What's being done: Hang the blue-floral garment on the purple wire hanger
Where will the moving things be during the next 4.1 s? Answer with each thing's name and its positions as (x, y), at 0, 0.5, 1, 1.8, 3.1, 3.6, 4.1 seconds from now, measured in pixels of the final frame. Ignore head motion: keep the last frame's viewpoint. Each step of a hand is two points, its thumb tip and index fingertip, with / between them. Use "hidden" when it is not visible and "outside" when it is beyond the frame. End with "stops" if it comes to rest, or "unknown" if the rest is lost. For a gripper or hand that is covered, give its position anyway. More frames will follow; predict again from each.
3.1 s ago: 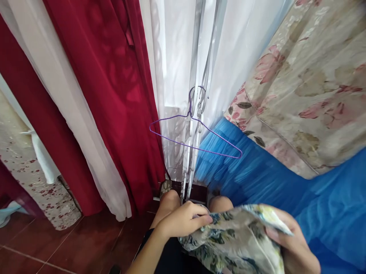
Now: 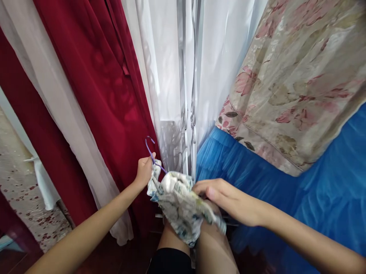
blue-floral white garment: (182, 204) (135, 235) (184, 177) (191, 189) (195, 184) (193, 179) (191, 180)
purple wire hanger: (160, 167) (158, 176) (197, 132) (195, 145) stops
left hand: (156, 153)/(150, 167) (187, 150)/(180, 172) (157, 177)/(166, 173) (196, 217)/(191, 203) (185, 214)/(182, 206) (200, 220)/(197, 213) (204, 240)/(207, 240)
right hand: (202, 187)/(200, 209) (196, 209)/(195, 172) (225, 163)/(230, 139) (223, 216)/(217, 220) (200, 215)/(197, 234) (197, 192)/(190, 203) (205, 148)/(200, 156)

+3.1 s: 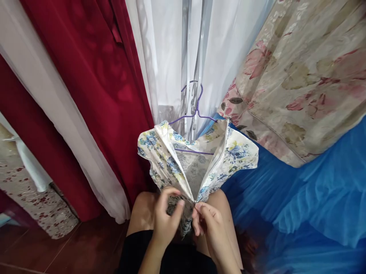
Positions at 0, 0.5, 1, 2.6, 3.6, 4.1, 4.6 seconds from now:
blue-floral white garment: (192, 171) (190, 166) (188, 167) (200, 168) (207, 210) (226, 240) (187, 172)
left hand: (180, 200)/(177, 192) (195, 206)/(192, 199) (197, 223)/(201, 224) (157, 173)/(159, 172) (199, 189)/(203, 181) (200, 231)/(184, 229) (154, 145)/(150, 148)
right hand: (196, 202)/(192, 219) (195, 179)/(186, 190) (206, 133)/(200, 142) (221, 184)/(219, 192) (200, 219)/(187, 206) unknown

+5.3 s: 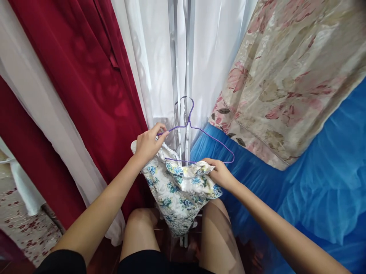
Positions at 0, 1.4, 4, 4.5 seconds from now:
blue-floral white garment: (180, 190) (184, 190) (176, 182) (172, 177)
purple wire hanger: (190, 139) (186, 131) (183, 139) (179, 138)
left hand: (167, 134)/(165, 132) (137, 144)/(143, 148) (138, 199)/(153, 187) (159, 197)/(155, 191)
right hand: (207, 169)/(196, 166) (244, 149)/(226, 161) (200, 203)/(195, 207) (182, 190)/(184, 198)

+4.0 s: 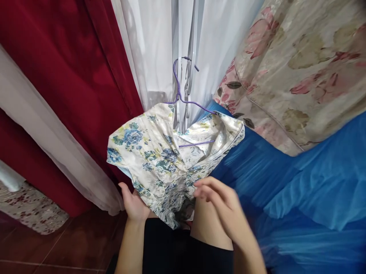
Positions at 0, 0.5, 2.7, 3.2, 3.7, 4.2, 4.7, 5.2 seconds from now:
blue-floral white garment: (172, 164) (168, 159) (185, 162) (189, 202) (204, 200) (189, 165) (178, 150) (184, 159)
left hand: (128, 181)/(146, 168) (152, 179)/(148, 172) (143, 161)/(144, 163) (192, 182)/(196, 181) (183, 202)/(173, 205) (154, 149)/(152, 153) (123, 114)/(127, 115) (144, 105)/(139, 117)
right hand: (199, 188)/(192, 191) (179, 173)/(180, 181) (199, 175)/(196, 181) (198, 193)/(183, 194) (230, 186)/(234, 185) (211, 117)/(212, 116) (206, 119)/(202, 118) (236, 111)/(234, 119)

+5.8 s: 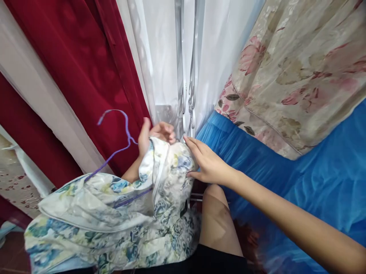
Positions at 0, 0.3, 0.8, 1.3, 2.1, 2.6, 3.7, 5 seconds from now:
blue-floral white garment: (132, 217) (158, 184) (185, 170) (186, 168) (191, 160) (189, 157) (209, 169) (182, 169)
purple wire hanger: (123, 160) (180, 139) (193, 129) stops
left hand: (149, 115)/(167, 134) (171, 137)/(176, 138) (179, 185)/(177, 174) (189, 202)/(186, 187) (195, 203)/(197, 206) (192, 199)/(195, 202) (172, 161)/(174, 160) (150, 138)/(148, 137)
right hand: (188, 171)/(183, 140) (219, 163)/(223, 145) (239, 153)/(239, 137) (196, 194)/(196, 204) (196, 190)/(192, 200) (200, 128)/(193, 133) (219, 184)/(213, 189) (218, 147)/(209, 136)

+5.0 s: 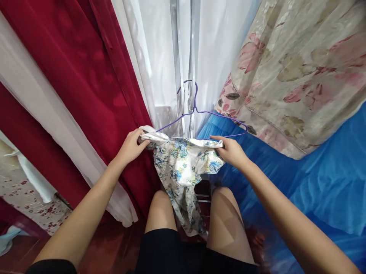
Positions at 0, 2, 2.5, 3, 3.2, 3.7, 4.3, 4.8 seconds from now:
blue-floral white garment: (183, 171) hidden hidden (172, 173) (171, 170) (174, 169) stops
purple wire hanger: (196, 122) hidden hidden (185, 129) stops

